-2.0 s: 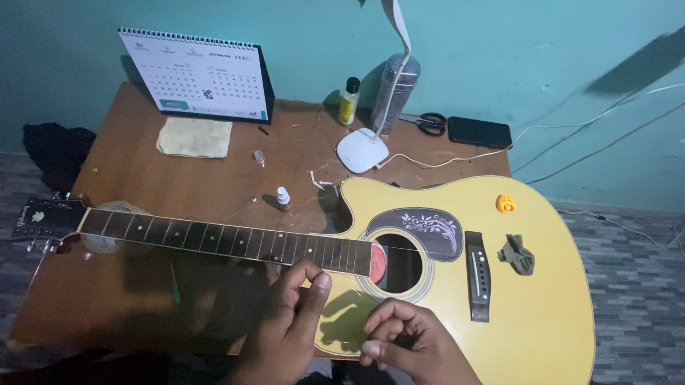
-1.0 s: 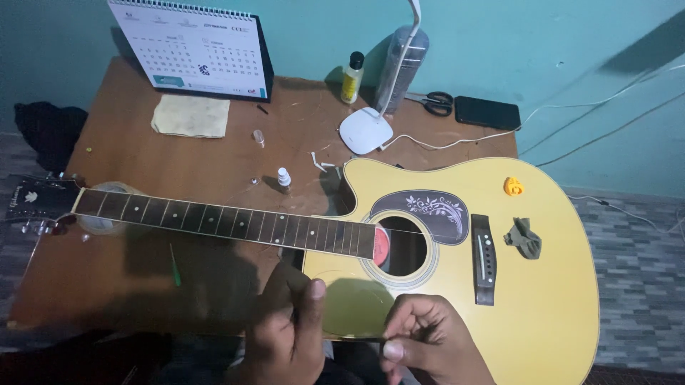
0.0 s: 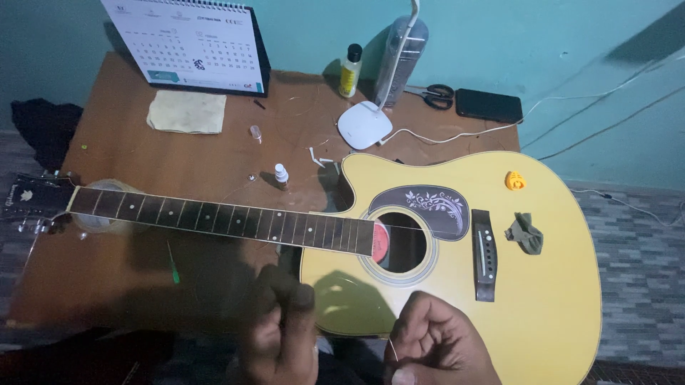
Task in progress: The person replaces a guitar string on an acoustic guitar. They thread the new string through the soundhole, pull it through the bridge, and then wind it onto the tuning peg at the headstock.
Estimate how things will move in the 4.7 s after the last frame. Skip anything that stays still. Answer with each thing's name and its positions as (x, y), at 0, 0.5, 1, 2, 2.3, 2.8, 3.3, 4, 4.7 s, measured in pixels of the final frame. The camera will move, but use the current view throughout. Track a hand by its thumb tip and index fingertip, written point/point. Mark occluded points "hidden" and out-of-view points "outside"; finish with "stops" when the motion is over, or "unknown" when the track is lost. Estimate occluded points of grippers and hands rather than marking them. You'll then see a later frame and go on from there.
thin metal guitar string: (369, 315) (366, 316) (374, 305) (350, 292) (347, 293) (341, 296) (344, 304) (350, 292) (358, 294)
left hand: (305, 305)/(279, 280) (329, 294)/(333, 322) (333, 298)/(335, 326) (307, 291)/(313, 268) (311, 285)/(328, 312) (306, 285)/(320, 293) (292, 258)/(293, 281) (310, 275)/(310, 292) (325, 285)/(317, 287)
right hand: (390, 371)/(409, 345) (376, 358)/(407, 326) (368, 373)/(410, 344) (380, 334)/(390, 302) (373, 316)/(397, 309) (372, 307)/(387, 300) (385, 326)/(385, 281) (382, 302)/(367, 297) (384, 302)/(379, 310)

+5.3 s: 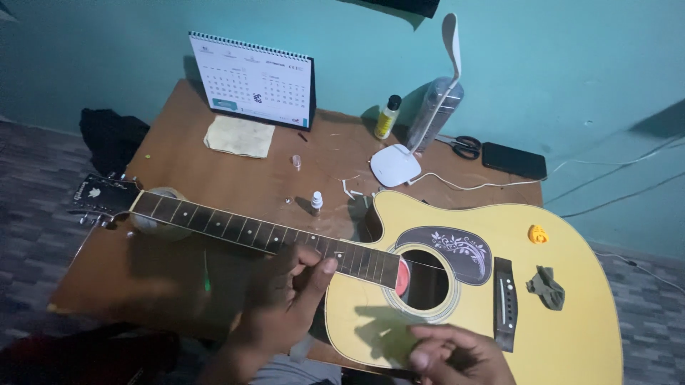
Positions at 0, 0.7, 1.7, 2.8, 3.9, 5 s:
thin metal guitar string: (369, 305) (392, 326) (403, 319) (381, 312) (373, 306) (398, 310)
left hand: (333, 267)/(317, 281) (385, 337)/(372, 338) (371, 326)/(362, 331) (362, 292)/(365, 295) (339, 276)/(337, 279) (358, 320)/(343, 331)
right hand: (414, 358)/(410, 331) (399, 326)/(395, 321) (443, 319)/(437, 320) (405, 320)/(390, 320) (398, 346)/(392, 331) (448, 318)/(443, 304)

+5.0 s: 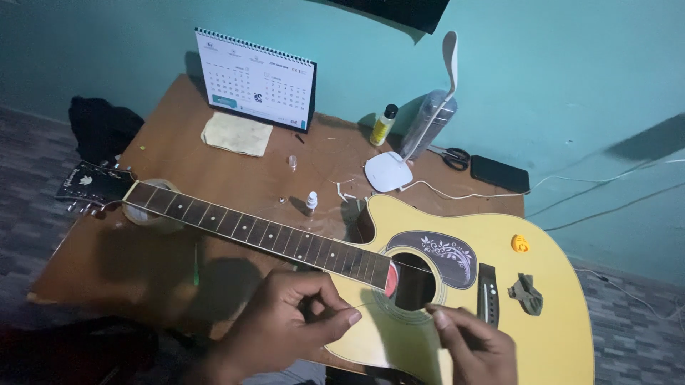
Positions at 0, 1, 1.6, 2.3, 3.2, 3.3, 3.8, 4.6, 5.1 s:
thin metal guitar string: (391, 308) (388, 312) (390, 308) (374, 318) (413, 302) (414, 303) (392, 314) (365, 311) (397, 310)
left hand: (354, 315)/(339, 325) (370, 327)/(351, 332) (370, 322)/(350, 326) (367, 312)/(351, 319) (319, 287)/(296, 300) (313, 276)/(301, 297) (301, 261)/(299, 285) (317, 278)/(293, 299) (375, 310)/(351, 329)
right hand: (437, 319)/(432, 305) (406, 320)/(395, 339) (399, 324)/(393, 347) (380, 351)/(374, 313) (535, 319)/(535, 316) (525, 321)/(527, 317) (472, 307)/(472, 311) (431, 311)/(432, 318) (420, 321)/(428, 339)

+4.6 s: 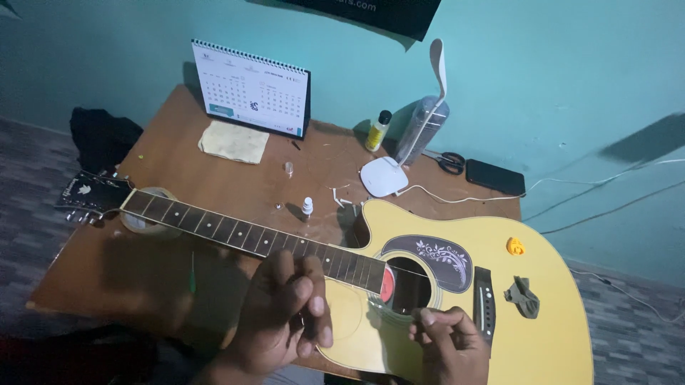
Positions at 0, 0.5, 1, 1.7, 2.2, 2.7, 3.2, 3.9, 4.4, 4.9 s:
thin metal guitar string: (359, 315) (390, 314) (387, 308) (385, 314) (366, 300) (391, 316) (398, 324) (412, 295) (365, 278) (358, 271)
left hand: (307, 283)/(284, 304) (366, 314)/(342, 333) (381, 321)/(354, 344) (369, 300)/(348, 320) (342, 278)/(326, 310) (323, 264)/(309, 288) (343, 287)/(341, 309) (306, 248)/(322, 277) (156, 224)/(160, 242) (153, 204)/(172, 189)
right hand: (426, 315)/(427, 322) (414, 325)/(422, 343) (404, 308)/(413, 321) (400, 336)/(416, 333) (384, 369)/(387, 309) (514, 377)/(505, 343) (453, 327)/(453, 323) (518, 328)/(517, 318) (544, 340)/(545, 326) (531, 331)/(533, 320)

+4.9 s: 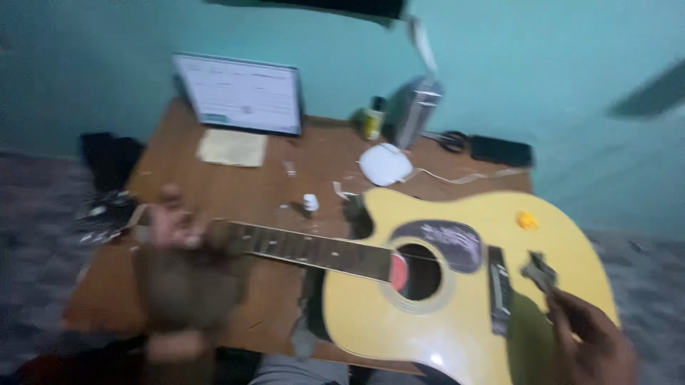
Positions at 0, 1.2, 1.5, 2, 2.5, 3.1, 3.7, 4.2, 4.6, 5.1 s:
thin metal guitar string: (364, 262) (380, 274) (353, 259) (411, 328) (458, 290) (472, 279) (467, 267) (462, 267) (464, 270) (461, 272)
left hand: (154, 219)/(170, 203) (150, 204)/(178, 173) (120, 238)/(89, 190) (409, 366)/(424, 303) (421, 302)/(420, 298) (435, 269)/(434, 261) (438, 256)/(435, 249) (434, 262)/(432, 252) (436, 267)/(428, 263) (436, 272)/(433, 266)
right hand: (551, 305)/(553, 293) (608, 319)/(614, 328) (526, 334)/(534, 329) (440, 357)/(432, 352) (514, 305)/(504, 284) (513, 296)/(509, 291) (508, 284)/(506, 285) (504, 283)/(502, 285) (513, 284)/(505, 287) (504, 289)/(500, 291)

